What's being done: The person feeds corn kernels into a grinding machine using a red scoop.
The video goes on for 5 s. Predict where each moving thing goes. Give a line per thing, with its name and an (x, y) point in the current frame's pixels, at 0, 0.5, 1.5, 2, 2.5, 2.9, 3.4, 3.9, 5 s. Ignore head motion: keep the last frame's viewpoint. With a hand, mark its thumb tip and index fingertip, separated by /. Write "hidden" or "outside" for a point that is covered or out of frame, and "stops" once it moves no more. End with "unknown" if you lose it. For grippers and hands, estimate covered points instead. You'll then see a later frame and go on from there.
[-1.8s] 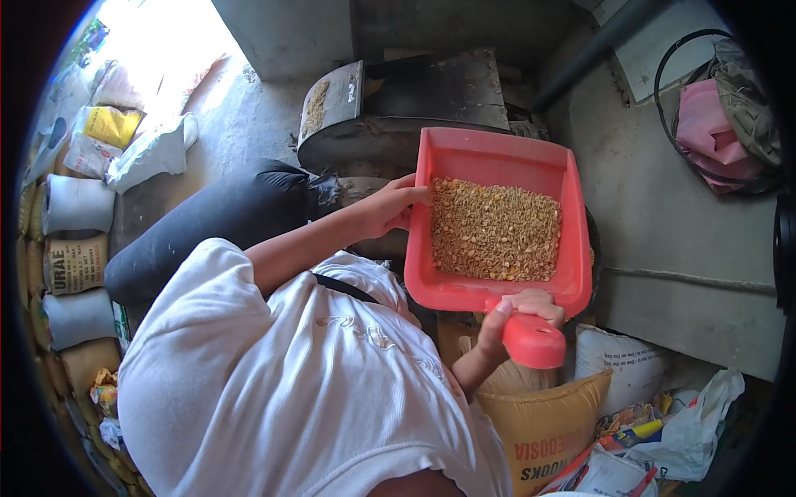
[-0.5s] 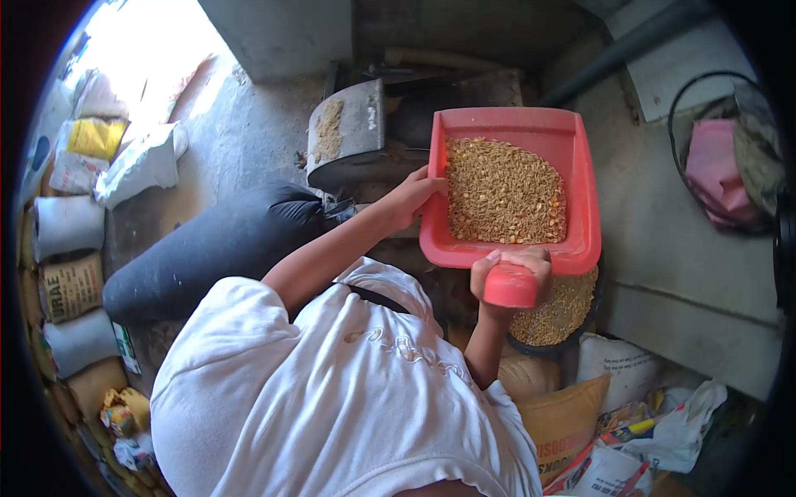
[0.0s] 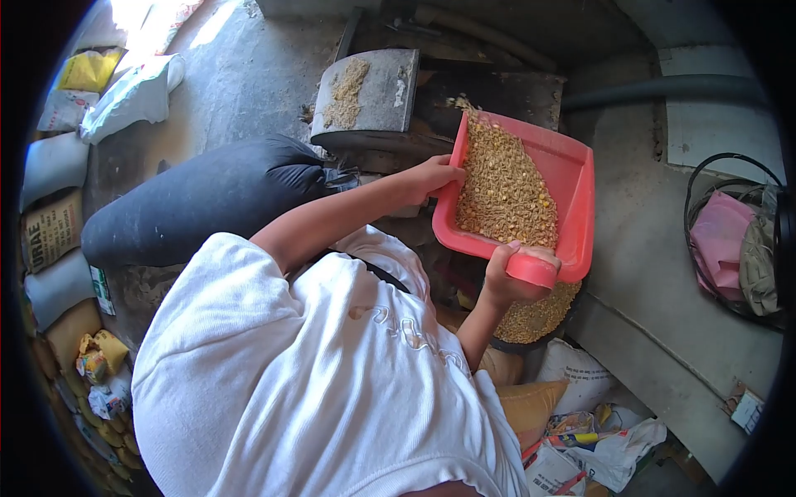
left hand: (463, 181)/(469, 168) (463, 181)/(465, 169) (461, 189)/(462, 176) (463, 196)/(464, 184) (463, 191)/(464, 178) (464, 189)/(465, 178) (464, 191)/(465, 179) stops
right hand: (516, 241)/(526, 254) (520, 228)/(532, 239) (514, 233)/(526, 246) (515, 239)/(530, 248) (513, 233)/(528, 244) (513, 231)/(529, 242) (511, 231)/(530, 239) (511, 232)/(527, 237) (509, 238)/(524, 243)

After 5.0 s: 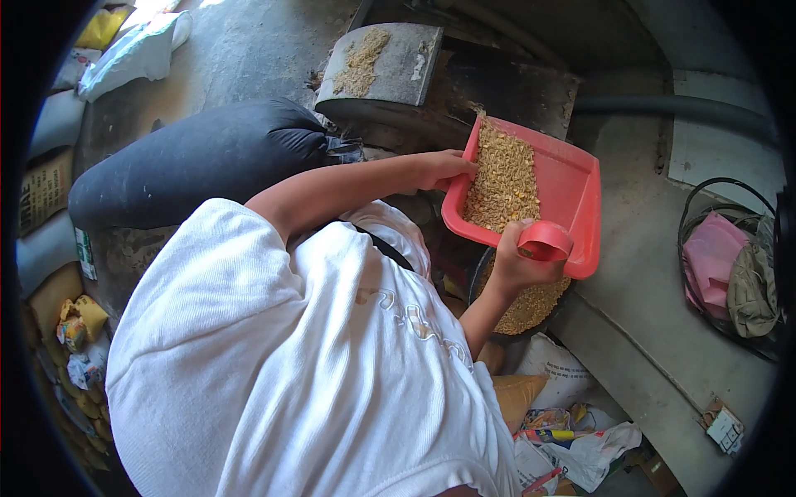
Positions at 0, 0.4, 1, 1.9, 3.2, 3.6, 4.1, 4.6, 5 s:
red plastic scoop: (525, 196) (531, 196) (531, 194) (529, 191) (530, 184) stops
right hand: (526, 222)/(541, 229) (533, 224)/(543, 237) (533, 219)/(543, 235) (525, 216)/(537, 228) (524, 205)/(542, 212) stops

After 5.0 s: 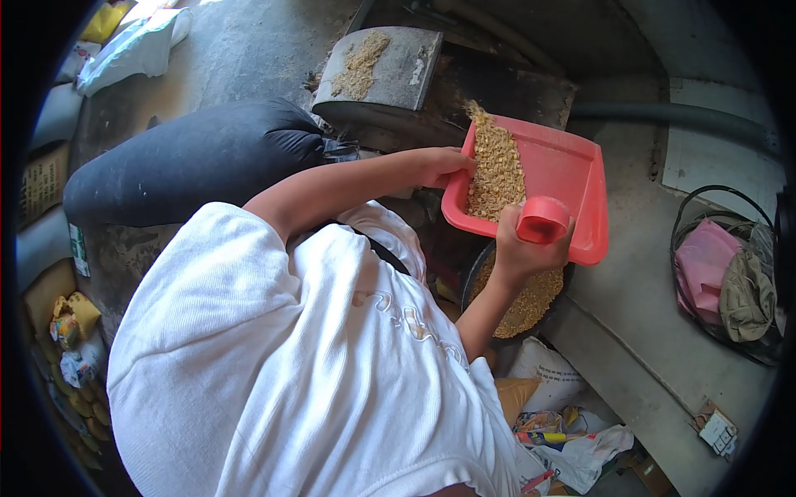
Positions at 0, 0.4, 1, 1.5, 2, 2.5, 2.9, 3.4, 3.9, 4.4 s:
red plastic scoop: (529, 188) (527, 187) (531, 186) (533, 181) (533, 182) (532, 183) (534, 183) (535, 178) stops
left hand: (473, 174)/(479, 163) (474, 174)/(480, 164) (477, 171)/(482, 165) (478, 167)/(482, 167) (480, 168)/(484, 170) (478, 164)/(482, 169) (481, 165)/(485, 170) stops

